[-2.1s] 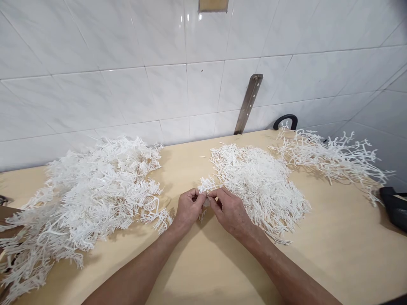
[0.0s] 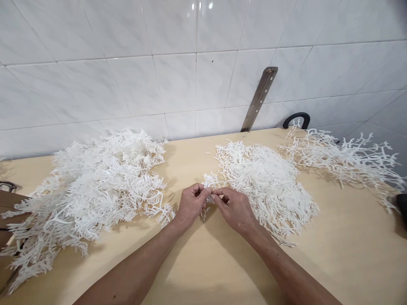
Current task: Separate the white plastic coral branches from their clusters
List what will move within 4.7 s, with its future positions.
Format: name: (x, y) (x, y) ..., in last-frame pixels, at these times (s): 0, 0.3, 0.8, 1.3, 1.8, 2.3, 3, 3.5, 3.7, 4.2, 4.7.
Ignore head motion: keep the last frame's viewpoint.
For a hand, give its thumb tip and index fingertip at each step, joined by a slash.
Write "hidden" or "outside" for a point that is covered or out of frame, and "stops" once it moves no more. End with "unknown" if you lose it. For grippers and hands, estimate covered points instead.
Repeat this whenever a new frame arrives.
right hand: (215, 196)/(211, 196) (215, 196)/(214, 199) (217, 199)/(215, 202) (220, 190)/(221, 195) (223, 190)/(225, 191) (221, 192)/(219, 188) (214, 196)/(213, 198) (215, 198)/(214, 201) (215, 198)/(214, 204) (215, 191)/(212, 191) (214, 196)/(211, 198)

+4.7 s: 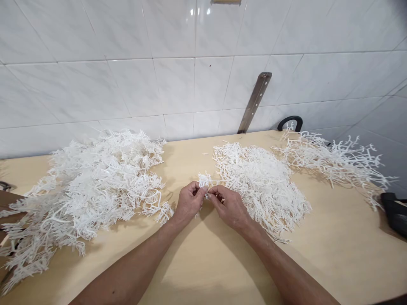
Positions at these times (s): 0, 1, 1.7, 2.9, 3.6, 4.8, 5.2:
white plastic coral branch cluster: (204, 184) (200, 180) (202, 181) (207, 183) (212, 187) (206, 185) (210, 190)
left hand: (209, 186)/(204, 194) (206, 185)/(199, 193) (206, 186)/(200, 195) (211, 194)/(211, 199) (216, 197)/(214, 208) (206, 189)/(205, 185) (207, 189)/(205, 185)
right hand: (212, 194)/(209, 197) (248, 182)/(247, 179) (209, 198)/(208, 204) (222, 184)/(217, 192) (219, 187)/(221, 195) (213, 193)/(213, 192) (213, 192)/(215, 195)

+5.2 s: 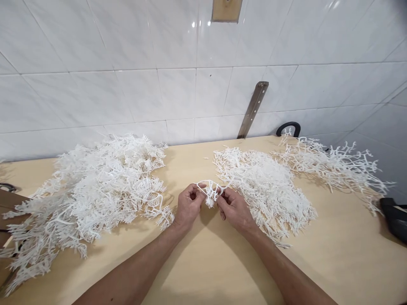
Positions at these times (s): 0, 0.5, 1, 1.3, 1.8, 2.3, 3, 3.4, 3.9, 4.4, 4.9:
white plastic coral branch cluster: (211, 193) (211, 193) (210, 190) (211, 194) (209, 193) (198, 209) (202, 205) (214, 200) (212, 211) (212, 218) (211, 218)
left hand: (207, 193)/(206, 188) (214, 197)/(209, 198) (212, 197)/(210, 198) (207, 195)/(208, 195) (206, 189)/(203, 193) (205, 187)/(201, 191) (209, 190)/(204, 193) (223, 188)/(218, 191) (213, 188)/(211, 191) (218, 194)/(218, 196) (217, 194)/(218, 199)
right hand: (214, 195)/(215, 199) (213, 199)/(215, 202) (213, 191)/(215, 197) (221, 185)/(225, 194) (220, 185)/(224, 191) (203, 218)/(199, 218) (214, 213)/(199, 213) (203, 219)/(193, 207) (236, 193)/(227, 190) (222, 191)/(218, 194) (225, 190)/(220, 194)

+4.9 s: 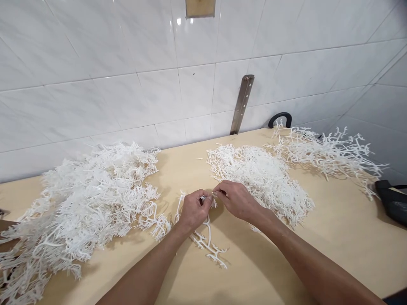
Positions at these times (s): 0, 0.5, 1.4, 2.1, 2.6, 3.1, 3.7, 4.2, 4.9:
right hand: (218, 192)/(214, 196) (221, 193)/(217, 198) (213, 194)/(212, 198) (230, 183)/(229, 188) (209, 195)/(208, 199) (212, 196)/(210, 198) (213, 195)/(212, 200) (222, 187)/(220, 190) (213, 196)/(211, 200)

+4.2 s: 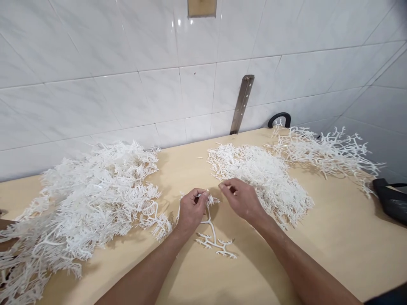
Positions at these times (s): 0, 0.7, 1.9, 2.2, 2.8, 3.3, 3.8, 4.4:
left hand: (208, 192)/(209, 197) (212, 196)/(210, 197) (209, 193)/(207, 198) (207, 192)/(206, 199) (209, 196)/(208, 198) (208, 198)/(206, 205) (208, 196)/(206, 203) (209, 193)/(206, 202)
right hand: (223, 185)/(221, 188) (214, 194)/(212, 199) (235, 179)/(232, 177) (208, 197)/(209, 196) (214, 196)/(211, 200) (215, 196)/(211, 199) (233, 183)/(230, 185) (213, 196)/(209, 198)

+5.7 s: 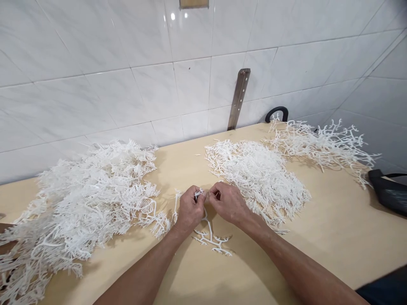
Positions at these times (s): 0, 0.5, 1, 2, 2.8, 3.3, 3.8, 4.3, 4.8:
left hand: (205, 192)/(203, 199) (205, 189)/(203, 196) (204, 188)/(203, 196) (203, 189)/(199, 185) (207, 192)/(206, 191) (208, 191)/(206, 191) (207, 191)/(206, 188) (208, 192)/(209, 195) (206, 191)/(207, 194)
right hand: (213, 193)/(214, 198) (241, 172)/(240, 171) (212, 192)/(209, 196) (217, 186)/(223, 198) (215, 187)/(211, 186) (212, 194)/(210, 198) (209, 194)/(207, 195) (211, 192)/(206, 184) (211, 194)/(212, 195)

